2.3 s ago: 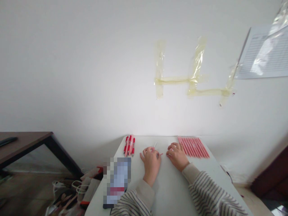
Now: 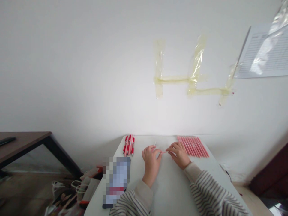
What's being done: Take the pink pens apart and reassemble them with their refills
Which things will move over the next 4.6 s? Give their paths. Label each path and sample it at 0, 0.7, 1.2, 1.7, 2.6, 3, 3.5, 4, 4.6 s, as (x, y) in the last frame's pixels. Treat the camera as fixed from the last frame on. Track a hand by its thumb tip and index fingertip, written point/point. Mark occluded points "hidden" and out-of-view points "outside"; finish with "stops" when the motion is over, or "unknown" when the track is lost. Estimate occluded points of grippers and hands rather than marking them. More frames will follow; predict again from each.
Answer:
pink pen upper barrel: (172, 154) hidden hidden hidden hidden (171, 152) (171, 153) (170, 148) (172, 144)
right hand: (169, 152)/(166, 150) (168, 152)/(166, 151) (167, 152)/(166, 152) (167, 152)/(166, 152) (167, 151)/(166, 152) (168, 151)/(165, 150) (174, 150)/(169, 150) (172, 148)/(170, 148) (173, 147)/(173, 136)

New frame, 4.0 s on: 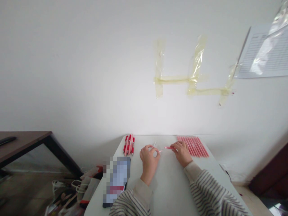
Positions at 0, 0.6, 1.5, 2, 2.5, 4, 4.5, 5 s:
left hand: (156, 153)/(158, 152) (157, 153)/(159, 152) (157, 153)/(159, 152) (157, 153)/(158, 152) (158, 153)/(159, 152) (160, 154)/(158, 151) (153, 154)/(153, 150) (151, 151)/(150, 153)
right hand: (172, 148)/(170, 147) (173, 146)/(173, 136) (173, 147)/(174, 140) (172, 150)/(172, 149) (171, 151)/(168, 149) (168, 152)/(165, 150) (171, 147)/(171, 146) (171, 147)/(171, 146)

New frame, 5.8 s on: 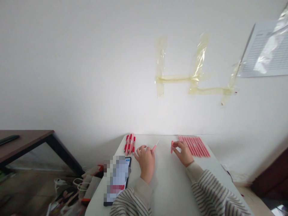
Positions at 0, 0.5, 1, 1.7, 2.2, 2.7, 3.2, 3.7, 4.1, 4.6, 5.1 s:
pink pen lower barrel with refill: (155, 148) (156, 147) (157, 147) (158, 148) (158, 149) (160, 150) stops
left hand: (151, 151)/(152, 151) (153, 151)/(153, 150) (154, 151)/(154, 150) (153, 151)/(155, 149) (153, 151)/(155, 149) (156, 151)/(157, 149) stops
right hand: (172, 147)/(172, 145) (173, 147)/(173, 145) (172, 147)/(172, 145) (175, 146)/(172, 143) (174, 146)/(171, 144) (171, 148)/(168, 146) (171, 149)/(168, 147) (171, 149)/(167, 147) (171, 149)/(167, 146) (171, 149)/(168, 146) (171, 151)/(170, 149)

